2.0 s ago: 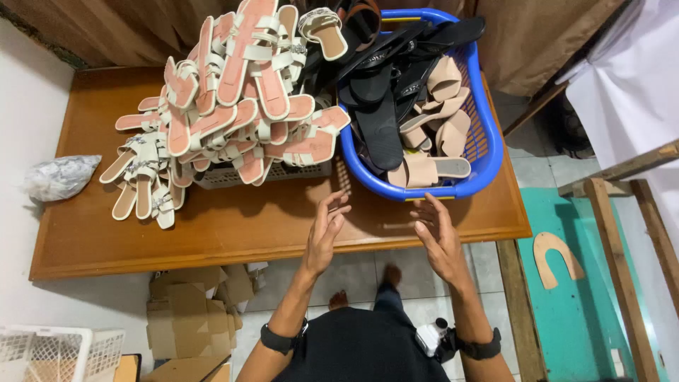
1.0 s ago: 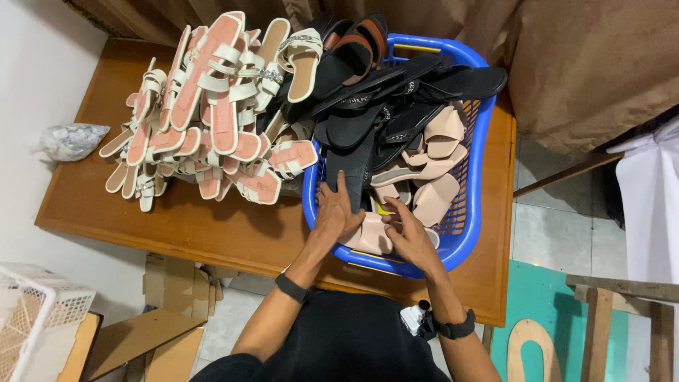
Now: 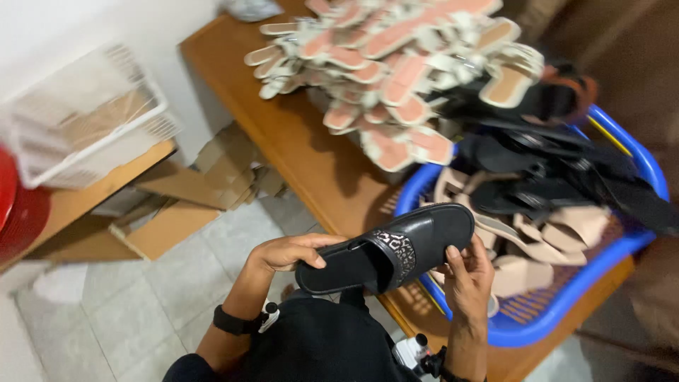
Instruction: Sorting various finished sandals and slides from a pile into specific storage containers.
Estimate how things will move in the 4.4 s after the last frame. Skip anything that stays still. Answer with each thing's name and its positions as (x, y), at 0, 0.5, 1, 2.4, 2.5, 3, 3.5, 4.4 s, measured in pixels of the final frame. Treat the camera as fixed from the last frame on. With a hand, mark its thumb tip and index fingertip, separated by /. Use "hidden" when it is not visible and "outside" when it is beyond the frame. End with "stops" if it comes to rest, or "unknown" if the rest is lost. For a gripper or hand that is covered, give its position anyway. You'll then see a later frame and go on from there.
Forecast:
black slide with patterned strap: (387, 250) (199, 283) (44, 355) outside outside outside outside outside
left hand: (320, 264)/(353, 246) (174, 299)/(195, 285) (7, 366)/(59, 334) outside outside outside outside outside
right hand: (451, 248)/(456, 227) (246, 240)/(243, 218) (54, 301)/(53, 279) outside outside outside outside outside

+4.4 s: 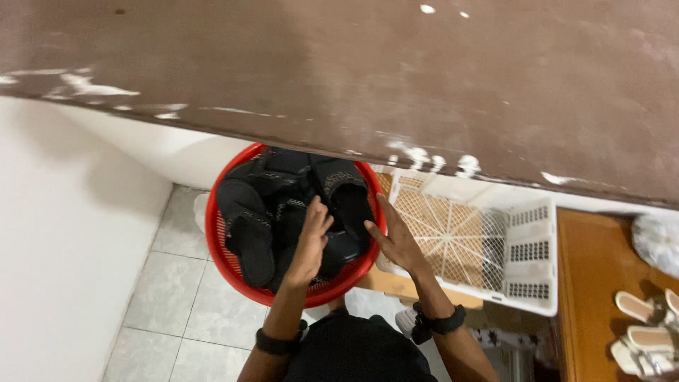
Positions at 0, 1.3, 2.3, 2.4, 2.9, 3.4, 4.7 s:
left hand: (316, 212)/(316, 200) outside outside outside outside outside outside
right hand: (367, 223)/(381, 194) outside outside outside outside outside outside

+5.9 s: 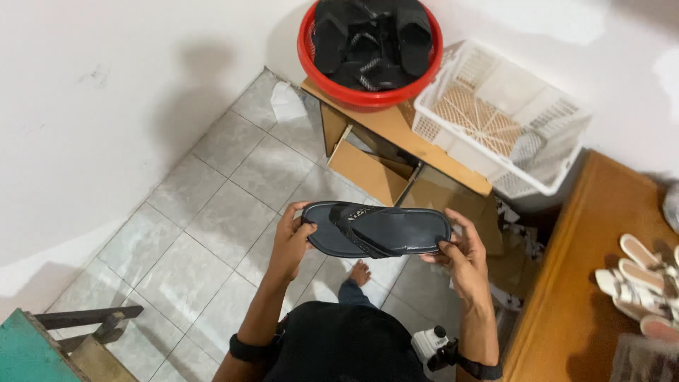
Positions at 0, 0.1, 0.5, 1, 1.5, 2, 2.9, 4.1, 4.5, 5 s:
black flip-flop: (375, 230) (377, 211) (390, 152) (386, 93) (378, 74) (379, 75) (357, 35) (360, 40) (359, 25) hidden
left hand: (312, 227)/(313, 207) (315, 208)/(314, 187) (336, 148)/(330, 136) (342, 87)/(338, 76) (341, 70)/(331, 62) (344, 70)/(336, 63) (358, 47)/(349, 18) (362, 82)/(361, 62) (369, 68)/(366, 48) (461, 130)/(484, 122)
right hand: (443, 243)/(446, 211) (444, 221)/(446, 190) (452, 156)/(451, 131) (429, 98)/(435, 82) (401, 93)/(427, 58) (403, 96)/(426, 64) (373, 74)/(376, 76) (370, 87)/(378, 70) (374, 71)/(391, 53) (484, 193)/(518, 188)

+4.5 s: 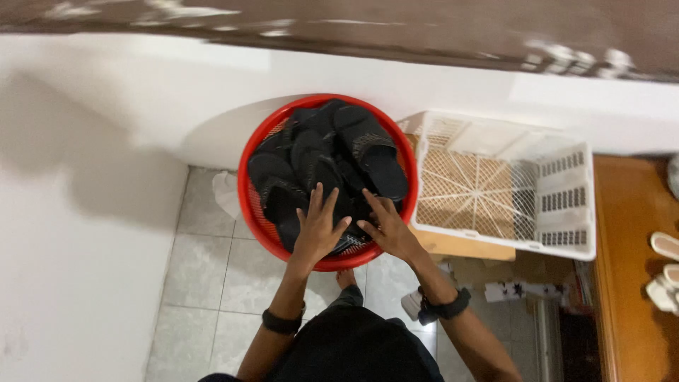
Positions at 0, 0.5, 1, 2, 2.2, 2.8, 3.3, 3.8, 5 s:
left hand: (351, 219)/(335, 190) (517, 333)/(524, 284) outside outside outside outside outside outside outside
right hand: (359, 223)/(366, 190) outside/(596, 353) outside outside outside outside outside outside outside

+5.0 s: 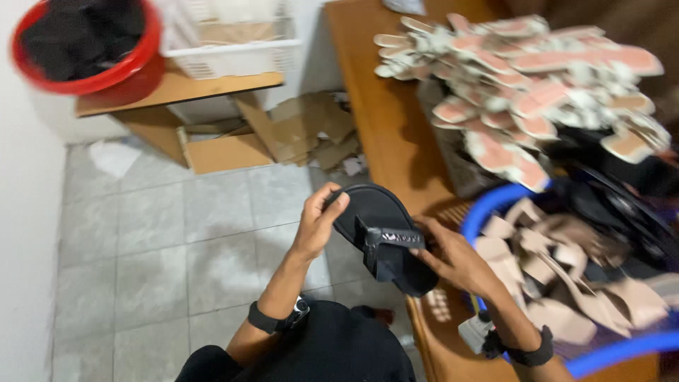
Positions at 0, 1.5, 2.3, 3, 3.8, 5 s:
black flip-flop: (384, 240) (145, 87) (105, 22) (83, 12) outside hidden
left hand: (345, 198)/(346, 204) (130, 104)/(126, 97) (102, 37)/(97, 40) (95, 42)/(79, 18) (52, 14)/outside (272, 200)/(318, 189)
right hand: (414, 252)/(414, 219) (158, 95)/(159, 77) (122, 23)/(121, 11) (95, 40)/(71, 1) (62, 9)/outside (288, 260)/(340, 251)

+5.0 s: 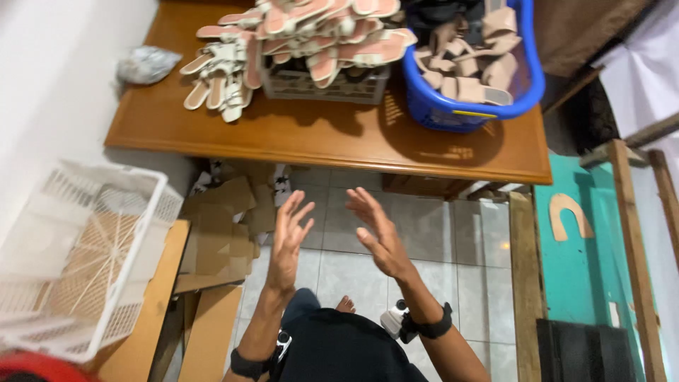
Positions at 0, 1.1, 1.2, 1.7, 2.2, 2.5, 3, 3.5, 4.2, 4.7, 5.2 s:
black flip-flop: hidden outside outside outside outside outside outside (442, 26) (332, 284) (248, 345) (129, 378)
left hand: (299, 230)/(297, 194) (416, 59)/(408, 46) (421, 52)/(412, 42) (424, 2)/(412, 11) (412, 6)/(396, 5) outside/(401, 2) (467, 0)/outside (428, 77)/(418, 79) (361, 362)/(344, 368) outside outside
right hand: (357, 230)/(360, 189) (471, 54)/(480, 26) (477, 35)/(486, 5) outside outside outside outside outside (308, 221)/(304, 225) (227, 285)/(226, 285) (140, 332)/(84, 325)

